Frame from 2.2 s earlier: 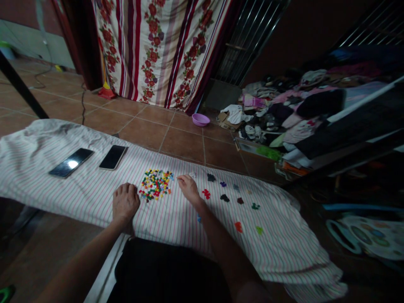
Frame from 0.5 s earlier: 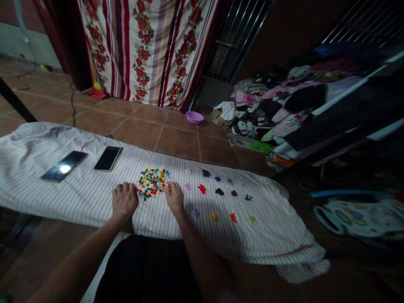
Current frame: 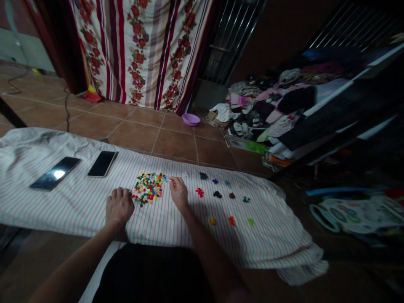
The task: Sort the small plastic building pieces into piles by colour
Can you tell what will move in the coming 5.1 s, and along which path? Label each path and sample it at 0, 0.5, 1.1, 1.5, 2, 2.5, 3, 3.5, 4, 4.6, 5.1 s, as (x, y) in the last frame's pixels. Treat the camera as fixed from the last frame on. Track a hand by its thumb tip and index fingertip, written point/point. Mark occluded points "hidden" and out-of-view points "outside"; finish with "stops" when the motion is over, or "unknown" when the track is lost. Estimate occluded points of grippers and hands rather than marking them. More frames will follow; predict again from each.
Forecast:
small white plastic piece: (170, 179) (187, 171) (186, 171) (185, 173) (185, 173) hidden hidden hidden hidden hidden hidden
right hand: (172, 183)/(168, 180) (189, 172)/(184, 170) (190, 174)/(183, 169) (185, 176)/(181, 170) (185, 176)/(183, 172) (184, 177)/(182, 172) (178, 175)/(174, 173) (166, 181)/(165, 180) (168, 183)/(164, 181) (168, 181)/(166, 182) (171, 189)/(168, 187)

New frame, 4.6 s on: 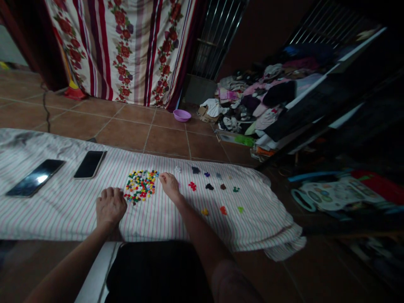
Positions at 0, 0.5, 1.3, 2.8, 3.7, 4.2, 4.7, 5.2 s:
small light blue plastic piece: (160, 177) (163, 181) (164, 198) (186, 206) hidden hidden hidden hidden
right hand: (161, 177)/(159, 178) (164, 185)/(161, 183) (165, 203)/(162, 200) (187, 211)/(185, 203) (176, 200)/(171, 197) (161, 180)/(156, 176) (159, 178)/(155, 177) (158, 180)/(156, 179)

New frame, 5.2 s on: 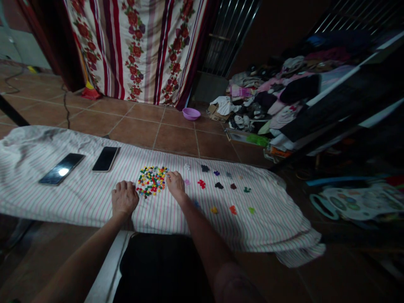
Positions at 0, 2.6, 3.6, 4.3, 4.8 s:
small light blue plastic piece: (168, 175) (196, 201) (195, 204) hidden hidden
right hand: (168, 177)/(166, 176) (194, 208)/(194, 198) (193, 204)/(190, 202) (193, 198)/(189, 195) (173, 177)/(169, 174)

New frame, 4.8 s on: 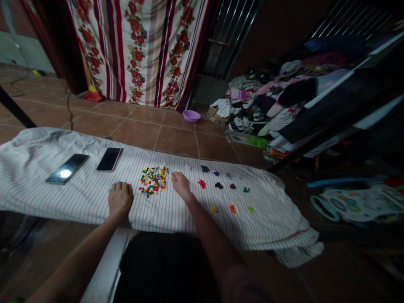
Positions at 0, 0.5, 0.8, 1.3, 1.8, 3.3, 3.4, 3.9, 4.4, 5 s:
small dark plastic piece: (169, 171) (169, 170) (172, 171) (196, 168) (207, 168) hidden hidden hidden hidden hidden
small yellow plastic piece: hidden hidden hidden hidden hidden (164, 172) (164, 172) (167, 173) (183, 178) (213, 204)
right hand: (174, 178)/(170, 175) (170, 174)/(168, 172) (173, 174)/(171, 172) (197, 170)/(195, 168) (209, 170)/(206, 168) (168, 177)/(163, 175) (168, 177)/(163, 175) (168, 177)/(165, 176) (184, 179)/(181, 178) (215, 205)/(210, 201)

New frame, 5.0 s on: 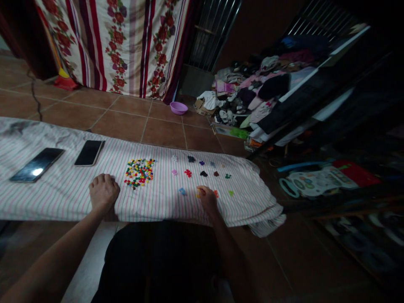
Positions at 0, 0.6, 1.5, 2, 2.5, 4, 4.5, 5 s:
right hand: (201, 191)/(196, 188) (197, 198)/(195, 192) (196, 196)/(193, 193) (183, 197)/(182, 188) (180, 193)/(178, 191) (154, 177)/(149, 177) (150, 175)/(146, 175) (154, 174)/(151, 172)

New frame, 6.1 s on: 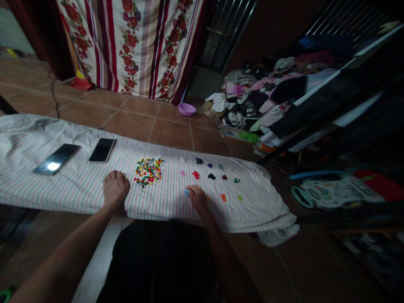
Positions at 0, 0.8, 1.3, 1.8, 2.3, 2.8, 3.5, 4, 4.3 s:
small black plastic piece: hidden hidden hidden hidden (155, 170) (155, 171) (178, 164) (199, 165) (200, 164)
right hand: (191, 191)/(185, 190) (186, 193)/(183, 191) (185, 189)/(182, 187) (164, 178)/(161, 178) (156, 173)/(154, 175) (154, 173)/(154, 174) (179, 165)/(178, 166) (200, 167)/(199, 166) (202, 167)/(200, 165)

